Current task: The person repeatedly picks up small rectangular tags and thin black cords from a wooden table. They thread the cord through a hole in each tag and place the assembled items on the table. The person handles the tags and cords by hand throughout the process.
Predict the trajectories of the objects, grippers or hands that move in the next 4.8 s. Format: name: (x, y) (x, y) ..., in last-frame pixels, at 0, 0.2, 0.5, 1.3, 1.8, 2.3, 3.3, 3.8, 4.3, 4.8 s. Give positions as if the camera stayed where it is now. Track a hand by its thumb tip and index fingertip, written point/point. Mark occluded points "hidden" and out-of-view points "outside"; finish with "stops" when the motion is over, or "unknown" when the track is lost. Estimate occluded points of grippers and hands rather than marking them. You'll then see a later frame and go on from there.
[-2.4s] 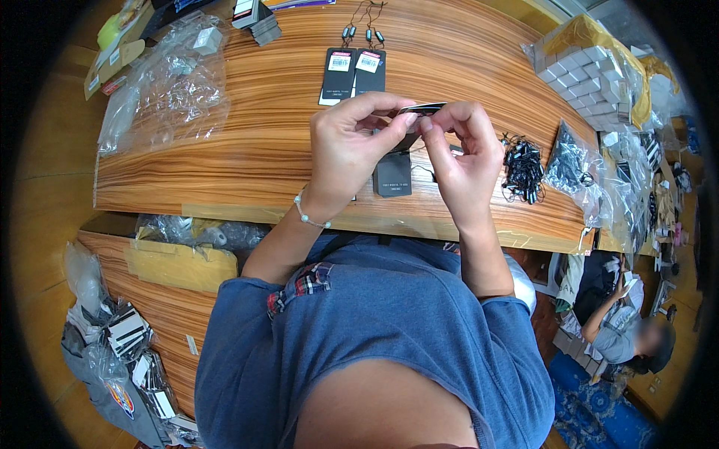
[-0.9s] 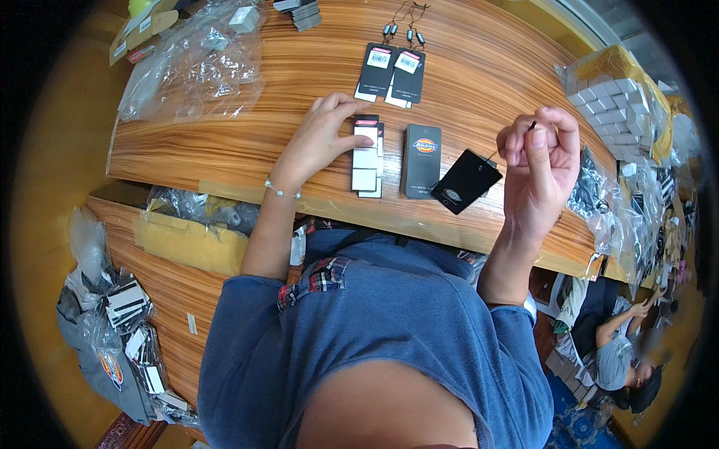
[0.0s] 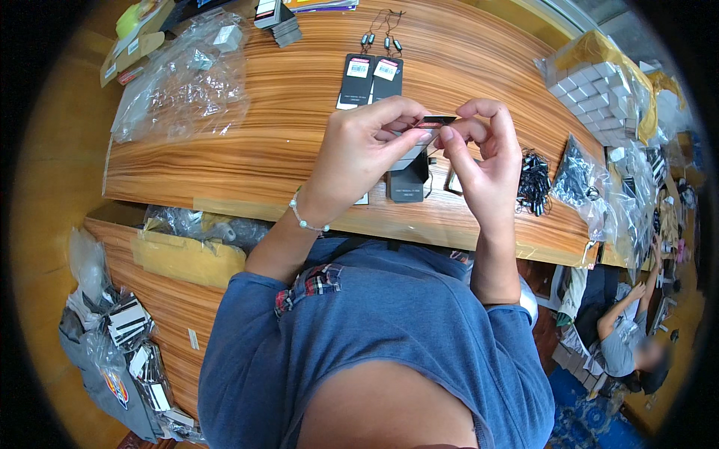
black hang tag with barcode label: (418, 166) (432, 165) (443, 166) (449, 158) (448, 160) (454, 140) (456, 159) (445, 145) (443, 132) (434, 132)
thin black cord with seal: (434, 161) (445, 160) (458, 160) hidden hidden (480, 129) (473, 109) (470, 109) (466, 109) (460, 113)
long white tag with black and red top: (416, 143) (428, 142) (452, 130) (487, 121) (442, 81) (471, 117) (474, 149) hidden hidden hidden
left hand: (424, 137)/(422, 115) (436, 139)/(436, 117) (448, 140)/(452, 122) (472, 133)/(481, 120) (471, 134)/(490, 128) (443, 115)/(453, 116) (460, 103)/(465, 92) (456, 104)/(462, 94) (452, 105)/(457, 95) (449, 106)/(454, 100)
right hand: (446, 130)/(459, 113) (455, 134)/(468, 112) (470, 133)/(482, 108) (491, 124)/(499, 97) (502, 117)/(499, 108) (564, 112)/(558, 109) (489, 118)/(499, 100) (487, 120)/(496, 103) (478, 119)/(492, 105) (472, 120)/(485, 109)

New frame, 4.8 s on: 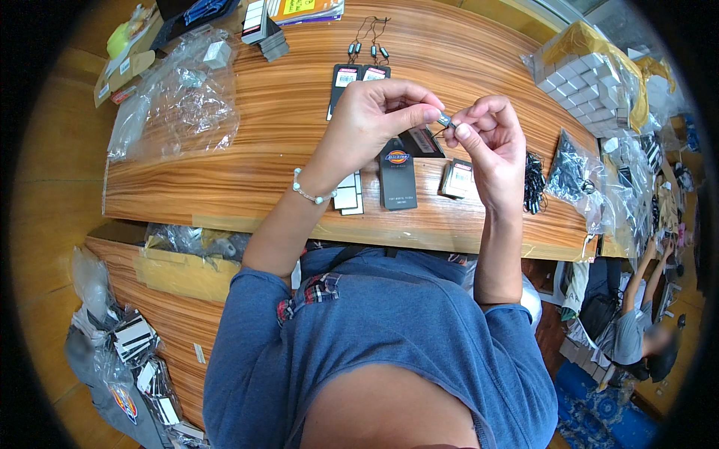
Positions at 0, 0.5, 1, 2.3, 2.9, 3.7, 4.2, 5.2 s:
black hang tag with barcode label: (419, 141) (419, 151) (398, 165) (347, 92) stops
thin black cord with seal: (444, 120) (448, 132) (451, 112) (362, 51) (369, 57) (355, 48) stops
long white tag with black and red top: hidden hidden (385, 181) (338, 112) stops
black hang tag with logo: (398, 176) (398, 176) (398, 176) (398, 176) (398, 176) (398, 173) (388, 176) (424, 187)
small white barcode tag: (458, 180) (458, 180) (458, 180) (458, 180) (458, 180) (460, 177) (464, 175) (431, 173)
left hand: (434, 113)/(439, 106) (439, 123)/(445, 117) (409, 134)/(410, 103) (348, 74)/(351, 65) (328, 56)/(321, 50) (395, 170)/(387, 135) (392, 159)/(390, 138) (424, 173)/(425, 147)
right hand: (458, 125)/(470, 112) (455, 130)/(462, 115) (446, 122)/(432, 125) outside (376, 7)/(374, 4) (462, 182)/(469, 159) (467, 173)/(469, 158) (498, 160)/(499, 153)

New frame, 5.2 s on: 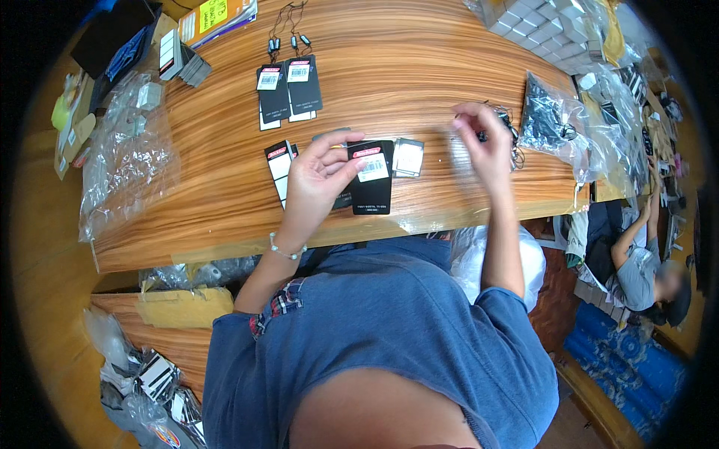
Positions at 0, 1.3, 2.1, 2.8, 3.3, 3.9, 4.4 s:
black hang tag with logo: (371, 177) (435, 174) (338, 96) (318, 95) (326, 97) (269, 41) (296, 103)
small white barcode tag: (371, 164) (437, 174) (328, 94) (299, 94) (310, 99) (290, 96) (273, 95)
thin black cord with seal: hidden (442, 120) (373, 92) (319, 133) (332, 122) (312, 108) (299, 77)
left hand: (365, 164)/(361, 134) (434, 166)/(440, 157) (329, 95)/(322, 76) (315, 97)/(307, 84) (324, 103)/(323, 88) (302, 73)/(314, 57) (293, 80)/(288, 64)
right hand: (452, 126)/(453, 117) (459, 89)/(459, 76) (372, 71)/(377, 52) (330, 88)/(335, 67) (340, 86)/(342, 69) (335, 38)/(329, 41) outside

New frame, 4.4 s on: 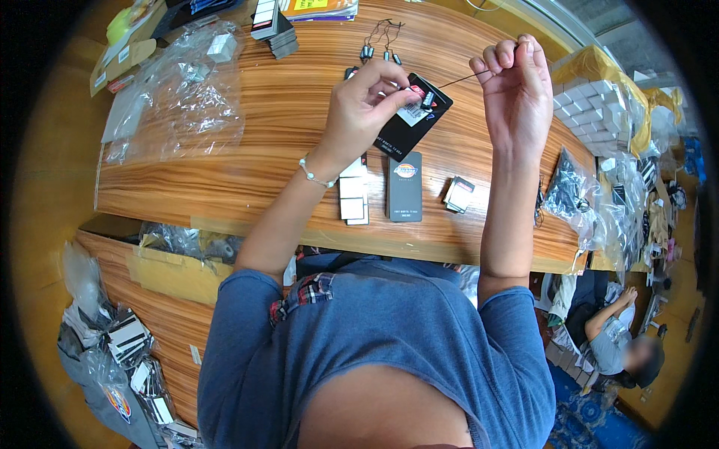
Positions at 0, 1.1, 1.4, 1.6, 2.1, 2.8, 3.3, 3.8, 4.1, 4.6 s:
black hang tag with logo: (411, 119) (431, 163) (408, 177) (417, 144) (418, 166) (398, 138) (436, 142) (393, 142) (390, 156) (387, 142)
small white barcode tag: (415, 107) (432, 158) hidden hidden hidden hidden hidden hidden (402, 129) (397, 119)
thin black cord with seal: (428, 100) (444, 170) (422, 150) (427, 139) (442, 139) (465, 81) (455, 87) (447, 106) (458, 107) (460, 119)
long white tag with black and red top: (353, 189) (348, 182) (392, 141) (409, 136) (437, 106) (399, 58) (433, 112) (437, 167) (434, 175) (427, 168)
left hand: (411, 97)/(413, 82) (353, 152)/(352, 133) (396, 114)/(388, 93) (421, 111)/(420, 90) (423, 106)/(432, 90) (424, 91)/(442, 87) (424, 116)/(420, 91) (426, 110)/(413, 99) (430, 135)/(424, 108) (417, 155)/(426, 103)
right hand: (530, 47)/(518, 45) (474, 98)/(474, 79) (436, 112)/(442, 93) (445, 108)/(457, 87) (446, 96)/(459, 77) (495, 65)/(485, 59) (531, 66)/(520, 56) (546, 69)/(539, 59) (542, 72)/(536, 62) (533, 77)/(517, 64)

